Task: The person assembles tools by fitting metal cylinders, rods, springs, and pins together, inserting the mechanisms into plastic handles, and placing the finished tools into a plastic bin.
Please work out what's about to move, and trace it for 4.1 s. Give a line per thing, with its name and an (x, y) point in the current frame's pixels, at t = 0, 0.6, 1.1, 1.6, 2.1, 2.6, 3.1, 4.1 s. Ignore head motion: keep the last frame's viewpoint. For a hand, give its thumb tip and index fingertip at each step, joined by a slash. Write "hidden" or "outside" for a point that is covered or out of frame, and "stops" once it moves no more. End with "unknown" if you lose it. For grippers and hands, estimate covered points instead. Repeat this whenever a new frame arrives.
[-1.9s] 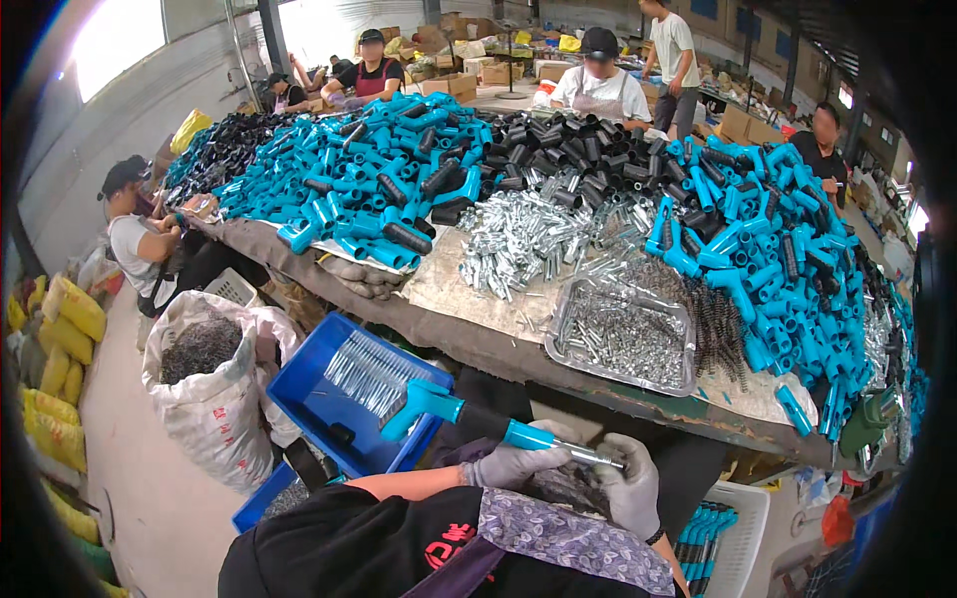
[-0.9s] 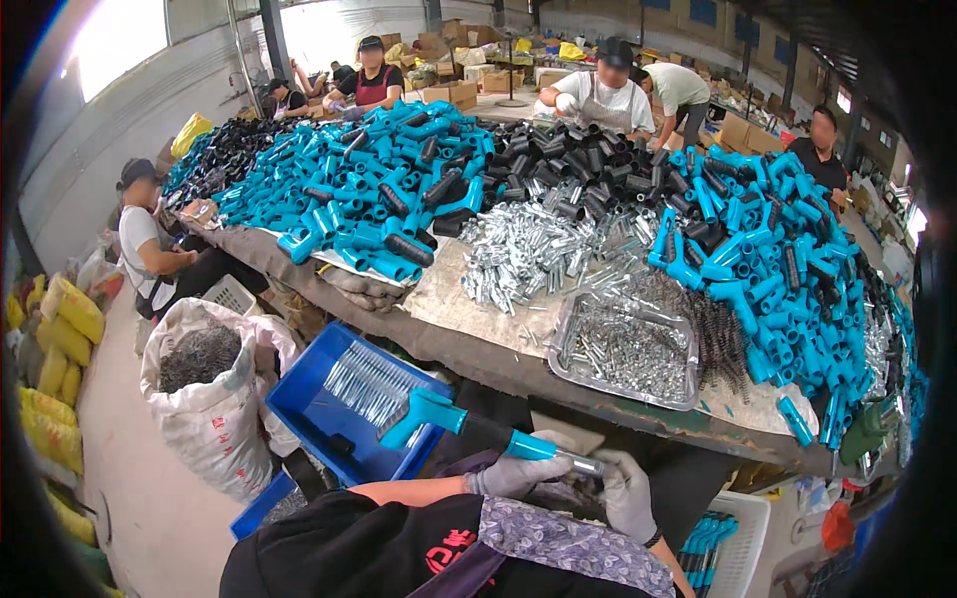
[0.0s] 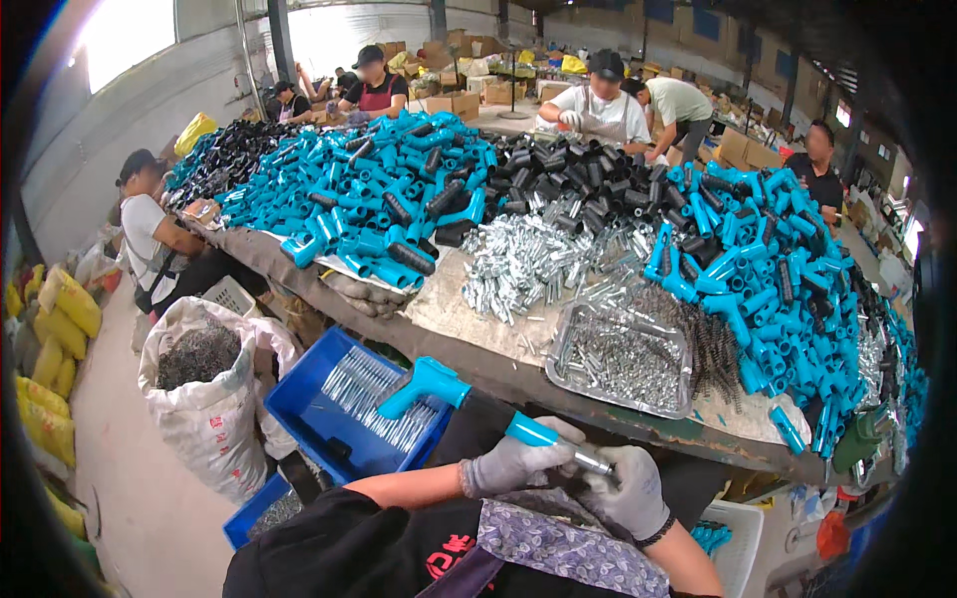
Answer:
teal and black pistol-grip tool: (490, 411) (494, 414) (536, 444) (615, 472) (639, 491) (628, 487) (644, 507) (677, 550)
left hand: (568, 450)/(578, 440) (571, 464)/(581, 451) (595, 493)/(608, 475) (570, 460)/(573, 452) (570, 490)/(584, 481) (566, 512)/(584, 508) (621, 433)/(623, 415) (604, 499)/(608, 499)
right hand: (584, 479)/(599, 459) (590, 483)/(586, 484) (623, 470)/(590, 458) (634, 485)/(631, 483) (646, 488)/(645, 494) (632, 486)/(631, 490) (582, 510)/(579, 505) (704, 589)/(710, 571)

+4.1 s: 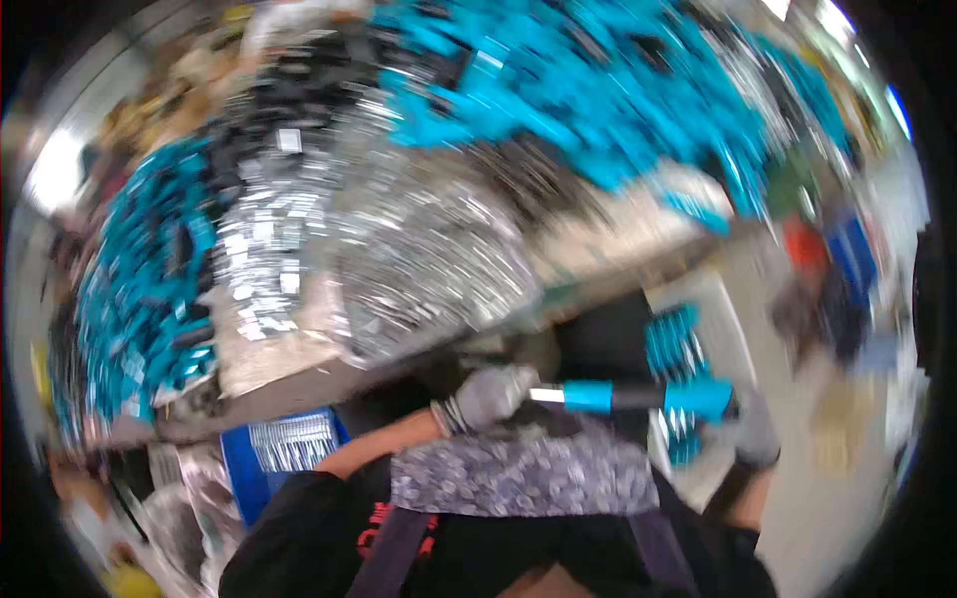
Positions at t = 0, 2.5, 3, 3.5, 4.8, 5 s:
slotted metal tube: hidden hidden hidden hidden (445, 218) (412, 237)
left hand: (524, 385)/(529, 379) (81, 485)/(81, 474) outside (139, 438)/(131, 416) (283, 129)/(281, 108) (248, 174)/(239, 159)
right hand: (692, 431)/(687, 402) (891, 297)/(884, 286) (852, 221)/(838, 198) (374, 2)/outside (522, 219)/(515, 194) (499, 230)/(489, 207)

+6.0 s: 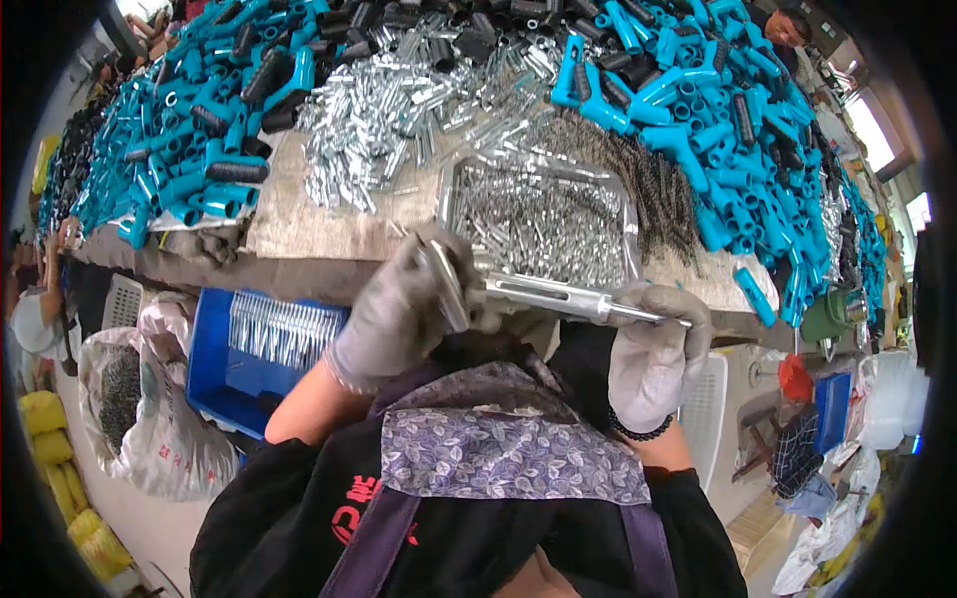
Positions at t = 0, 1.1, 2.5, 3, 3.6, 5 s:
slotted metal tube: (550, 296) (458, 392) (458, 362) (467, 363) (458, 397) hidden
left hand: (450, 270)/(461, 252) (441, 408)/(439, 389) (445, 362)/(454, 356) (447, 363)/(449, 356) (446, 414)/(454, 377) (253, 326)/(249, 326)
right hand: (676, 334)/(649, 300) (559, 209)/(580, 183) (592, 188)/(595, 186) (541, 375)/(538, 343) (459, 412)/(463, 395) (500, 354)/(493, 346)

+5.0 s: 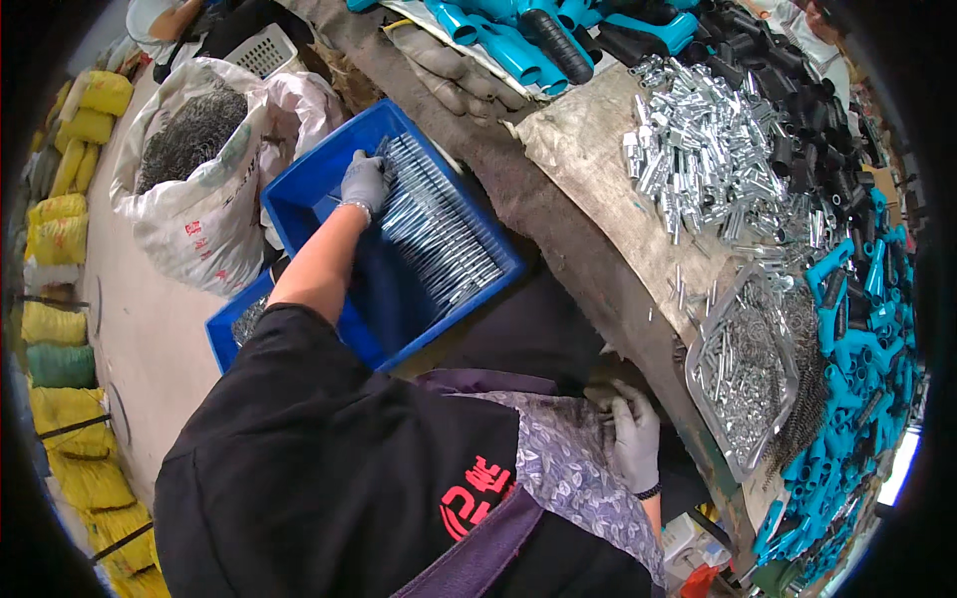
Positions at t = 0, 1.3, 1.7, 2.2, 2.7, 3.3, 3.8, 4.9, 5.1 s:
slotted metal tube: hidden (629, 452) (629, 472) (628, 474) (634, 461) (599, 437) (566, 436) hidden hidden
thin metal rod with cylindrical end: hidden (675, 489) (662, 486) (654, 488) hidden hidden hidden hidden hidden
teal plastic sleeve: (769, 526) (769, 526) (769, 526) (769, 526) (769, 526) (703, 520) (634, 465) (613, 420) (630, 428)
left hand: (389, 174)/(383, 170) (611, 450)/(619, 437) (615, 465)/(626, 454) (614, 465)/(627, 456) (611, 454)/(621, 450) (600, 426)/(598, 421) (595, 433)/(592, 429) (609, 421)/(606, 407) (622, 427)/(616, 413)
right hand: (616, 404)/(612, 390) (675, 491)/(678, 487) (654, 486)/(651, 478) (651, 489)/(652, 475) (662, 478)/(670, 461) (718, 522)/(743, 505) (646, 462)/(647, 446) (667, 409)/(677, 388) (701, 319)/(718, 284)

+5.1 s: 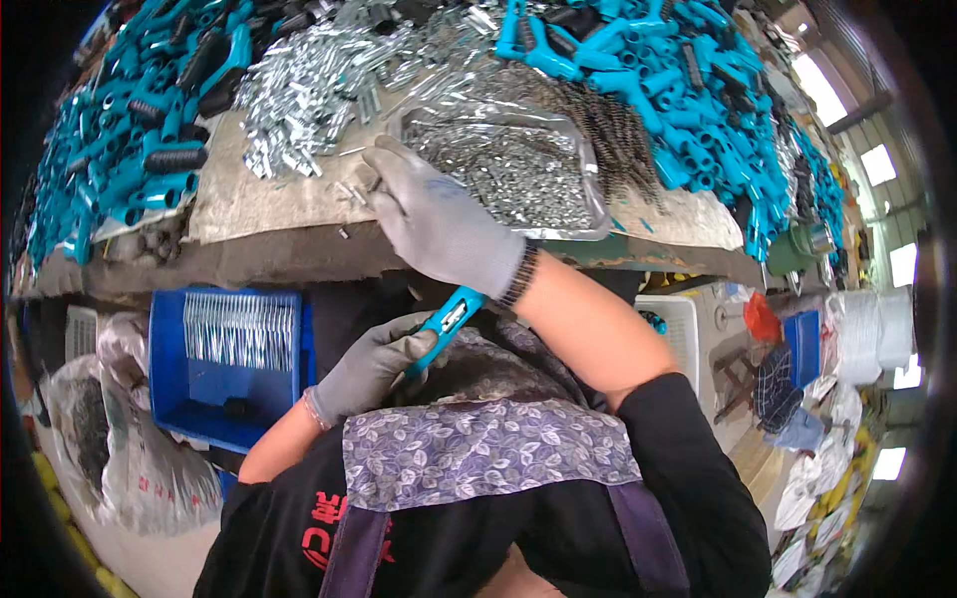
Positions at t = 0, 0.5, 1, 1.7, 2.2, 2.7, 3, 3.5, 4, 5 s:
slotted metal tube: hidden hidden hidden hidden hidden hidden (401, 399) (350, 364) (379, 312) (452, 281)
teal plastic sleeve: (444, 326) (441, 325) (438, 323) (427, 332) (445, 344) (454, 362) (443, 321) (342, 264) (387, 201) (483, 175)
left hand: (432, 333)/(449, 323) (429, 337)/(445, 325) (421, 334)/(437, 326) (433, 336)/(439, 331) (449, 345)/(446, 324) (451, 392)/(460, 369) (451, 343)/(462, 320) (310, 253)/(365, 264) (356, 184)/(417, 193) (458, 162)/(487, 175)
right hand: (382, 195)/(372, 158) (414, 140)/(403, 120) (458, 193)/(446, 187) (453, 314)/(442, 302) (463, 358)/(464, 338) (478, 382)/(475, 352) (519, 271)/(512, 211) (468, 205)/(460, 187) (549, 201)/(552, 186) (550, 188)/(544, 177)

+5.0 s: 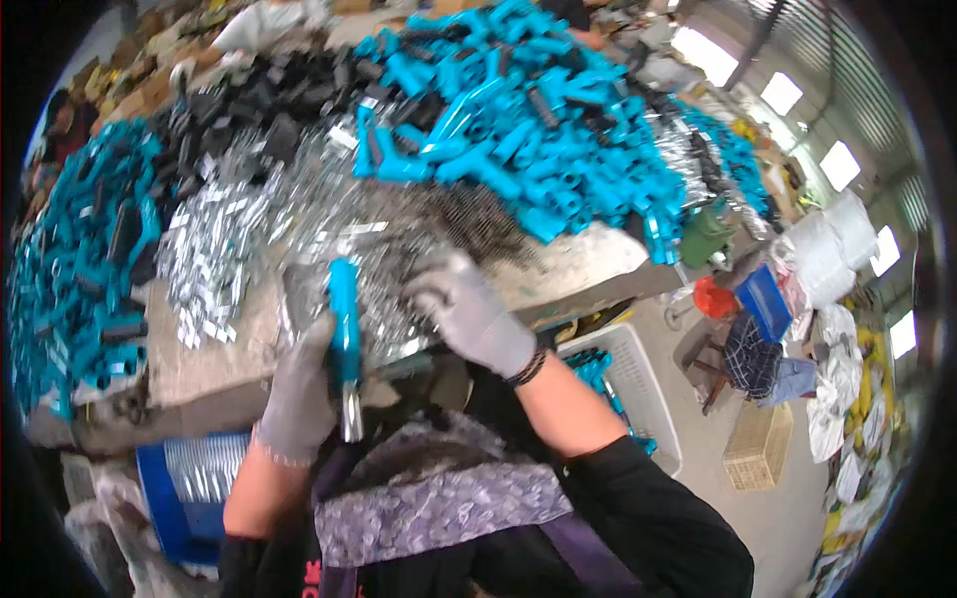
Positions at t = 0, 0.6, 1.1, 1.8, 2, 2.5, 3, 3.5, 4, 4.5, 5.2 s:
slotted metal tube: (351, 410) (365, 428) (361, 428) (354, 427) (347, 420) (361, 427) (364, 442) (318, 450) (258, 405) (218, 396) hidden
teal plastic sleeve: (345, 318) (369, 336) (385, 360) (340, 339) (334, 330) (351, 329) (367, 345) (308, 351) (204, 345) (146, 334) (251, 414)
left hand: (322, 315)/(359, 309) (355, 337)/(374, 311) (377, 404)/(382, 332) (315, 323)/(355, 346) (308, 314)/(352, 327) (324, 316)/(364, 318) (317, 334)/(389, 345) (247, 356)/(336, 334) (180, 350)/(220, 330) (118, 350)/(165, 312) (221, 423)/(279, 410)
right hand: (421, 298)/(414, 289) (386, 338)/(388, 326) (370, 413)/(371, 390) (411, 312)/(419, 298) (410, 304)/(411, 291) (388, 322)/(372, 311) (389, 348)/(393, 306) (335, 347)/(323, 383) (259, 426)/(292, 415) (223, 426)/(239, 399) (265, 162)/(274, 142)

